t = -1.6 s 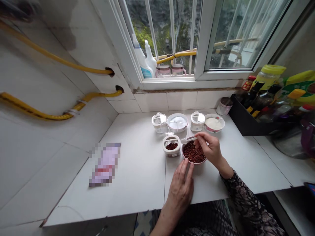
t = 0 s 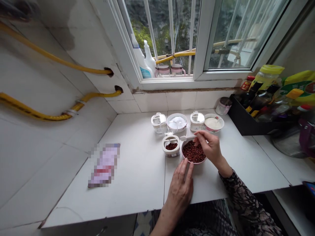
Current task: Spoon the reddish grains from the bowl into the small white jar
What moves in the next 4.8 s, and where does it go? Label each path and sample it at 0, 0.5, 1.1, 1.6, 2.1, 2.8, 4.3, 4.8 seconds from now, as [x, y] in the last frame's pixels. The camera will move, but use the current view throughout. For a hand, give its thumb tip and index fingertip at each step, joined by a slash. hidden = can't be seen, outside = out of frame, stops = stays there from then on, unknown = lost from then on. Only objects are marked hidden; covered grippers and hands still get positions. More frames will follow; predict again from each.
small white plastic spoon: [188, 138] [191, 145] [190, 147] [191, 147] [191, 140] [193, 144] [178, 141] [191, 146]
right hand: [196, 134]/[192, 137] [193, 138]/[193, 143] [193, 139]/[193, 145] [193, 137]/[195, 142] [196, 131]/[195, 135] [195, 136]/[195, 141] [187, 139]/[184, 140] [194, 139]/[193, 144]

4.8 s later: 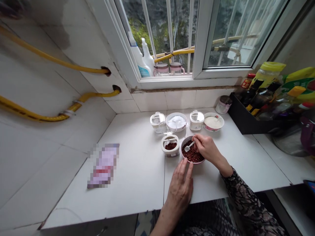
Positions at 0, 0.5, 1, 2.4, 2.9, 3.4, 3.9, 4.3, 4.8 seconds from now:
small white plastic spoon: [190, 146] [190, 146] [190, 145] [189, 138] [187, 138] [191, 146] [189, 148] [190, 149] [191, 146]
right hand: [193, 138]/[193, 144] [192, 139]/[192, 143] [194, 136]/[195, 140] [196, 130]/[194, 134] [194, 135]/[191, 138] [193, 138]/[193, 143] [192, 139]/[192, 144] [192, 140]/[192, 145] [193, 137]/[194, 141]

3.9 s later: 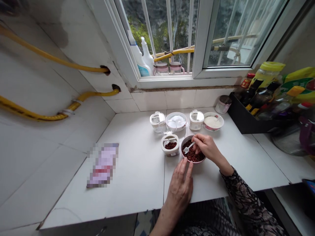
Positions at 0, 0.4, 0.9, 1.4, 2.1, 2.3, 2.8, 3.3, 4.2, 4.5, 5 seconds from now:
small white plastic spoon: [190, 147] [190, 148] [191, 146] [193, 143] [178, 141] [191, 139] [193, 145] [192, 145] [181, 138] [187, 137] [190, 146]
right hand: [192, 138]/[193, 143] [192, 139]/[192, 144] [193, 137]/[195, 141] [196, 134]/[197, 138] [187, 142]/[181, 144] [196, 134]/[194, 138] [195, 136]/[195, 142] [195, 137]/[195, 143] [190, 136]/[186, 138] [194, 135]/[191, 136] [192, 138]/[193, 143]

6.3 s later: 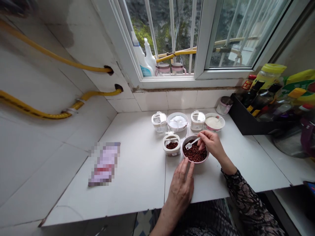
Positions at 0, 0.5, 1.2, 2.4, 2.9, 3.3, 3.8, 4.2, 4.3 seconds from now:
small white plastic spoon: [192, 143] [183, 140] [192, 145] [185, 136] [195, 138] [193, 143] stops
right hand: [197, 132]/[197, 137] [192, 138]/[188, 139] [195, 137]/[195, 143] [193, 133]/[190, 135] [200, 133]/[196, 136] [196, 137]/[194, 142] stops

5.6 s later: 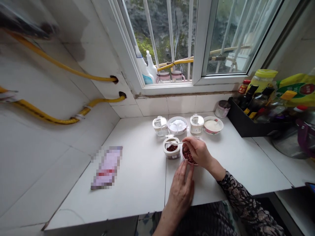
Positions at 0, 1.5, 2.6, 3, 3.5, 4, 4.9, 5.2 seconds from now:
small white plastic spoon: [178, 143] [188, 139] [192, 144] [192, 144] [178, 144] [191, 147] [192, 146] [190, 142]
right hand: [186, 141]/[182, 142] [195, 131]/[192, 134] [195, 135]/[195, 140] [196, 134]/[196, 138] [185, 143]/[182, 144] [194, 137]/[195, 143] [194, 136]/[195, 141] [195, 132]/[194, 136]

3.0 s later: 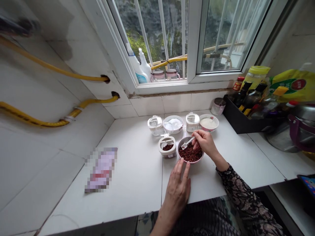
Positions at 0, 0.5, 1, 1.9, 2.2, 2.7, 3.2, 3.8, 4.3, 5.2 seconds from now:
small white plastic spoon: [188, 142] [173, 143] [187, 145] [188, 145] [186, 140] [182, 138] [187, 145] [188, 143] [187, 142] [188, 145]
right hand: [191, 132]/[192, 137] [181, 142]/[177, 143] [189, 135]/[190, 141] [190, 135]/[191, 139] [190, 130]/[190, 134] [189, 136]/[185, 137] [188, 137]/[189, 141] [191, 134]/[191, 139] [191, 132]/[192, 136] [191, 137]/[190, 142]

